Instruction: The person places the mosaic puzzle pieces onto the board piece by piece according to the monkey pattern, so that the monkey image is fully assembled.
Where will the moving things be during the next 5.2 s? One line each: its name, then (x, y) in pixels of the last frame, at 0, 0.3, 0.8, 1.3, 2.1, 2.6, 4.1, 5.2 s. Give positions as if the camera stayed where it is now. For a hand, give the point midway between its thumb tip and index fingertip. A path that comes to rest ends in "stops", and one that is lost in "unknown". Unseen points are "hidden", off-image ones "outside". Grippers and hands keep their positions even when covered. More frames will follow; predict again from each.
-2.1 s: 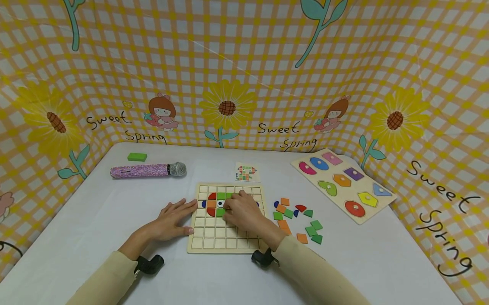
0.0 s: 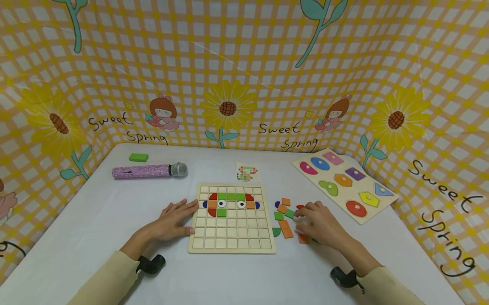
green square tile: (317, 225) (317, 225) (318, 225) (317, 225) (276, 221) (250, 214) (241, 213) (241, 213)
right hand: (306, 221) (324, 223) (329, 224) (330, 223) (290, 220) (265, 214) (260, 210) (315, 198)

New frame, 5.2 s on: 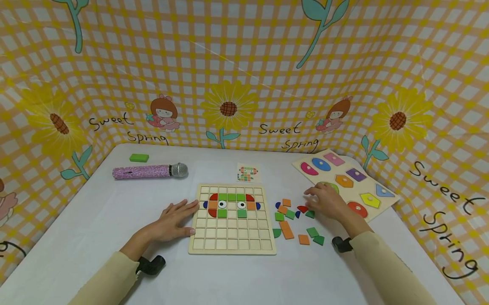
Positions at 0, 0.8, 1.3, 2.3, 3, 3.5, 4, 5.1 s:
red quarter-circle tile: (303, 208) (299, 212) (299, 213) (296, 208) (291, 210) (266, 215) (252, 213) (252, 213)
right hand: (316, 199) (309, 211) (309, 213) (307, 209) (301, 209) (276, 214) (264, 212) (269, 209)

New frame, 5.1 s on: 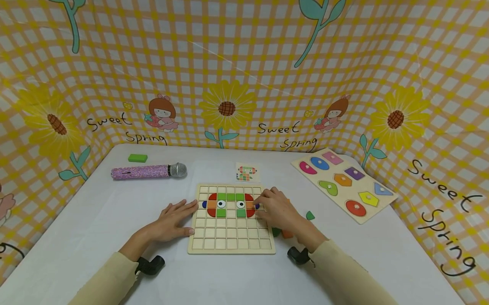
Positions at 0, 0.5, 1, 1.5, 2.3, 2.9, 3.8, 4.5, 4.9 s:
green quarter-circle tile: (310, 216) (310, 216) (309, 216) (310, 216) (288, 215) (238, 221) (211, 222) stops
right hand: (267, 208) (301, 208) (321, 214) (322, 214) (302, 214) (253, 220) (227, 220) (227, 221) (235, 220)

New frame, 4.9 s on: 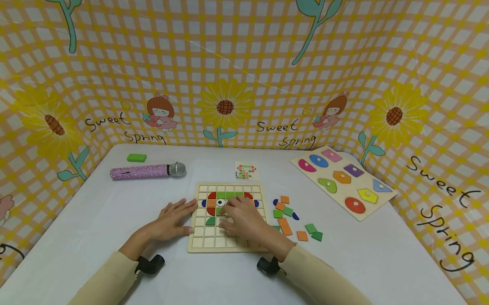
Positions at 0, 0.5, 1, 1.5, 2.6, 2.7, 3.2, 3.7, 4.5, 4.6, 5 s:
orange square tile: (302, 236) (302, 236) (302, 236) (303, 236) (256, 229) (248, 227) (224, 221) stops
right hand: (234, 219) (278, 224) (308, 235) (314, 236) (269, 228) (262, 227) (239, 219) (236, 220) (239, 218) (244, 217) (274, 206)

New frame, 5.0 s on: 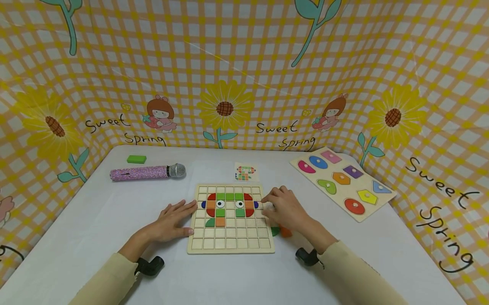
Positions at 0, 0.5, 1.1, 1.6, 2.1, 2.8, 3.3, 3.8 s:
orange square tile: (284, 201) (284, 201) (285, 201) (286, 202) (271, 208) (233, 222) stops
right hand: (274, 207) (294, 200) (298, 201) (299, 202) (286, 208) (249, 220) stops

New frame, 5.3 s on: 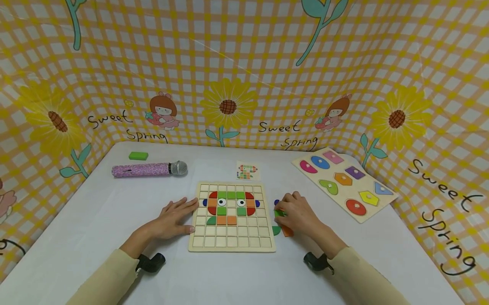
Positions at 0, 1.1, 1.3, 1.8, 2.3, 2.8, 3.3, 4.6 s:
light green square tile: (280, 213) (246, 220) (229, 224) (211, 228) stops
right hand: (287, 215) (257, 219) (241, 223) (223, 228) (222, 228) (229, 226) (277, 221) (324, 228)

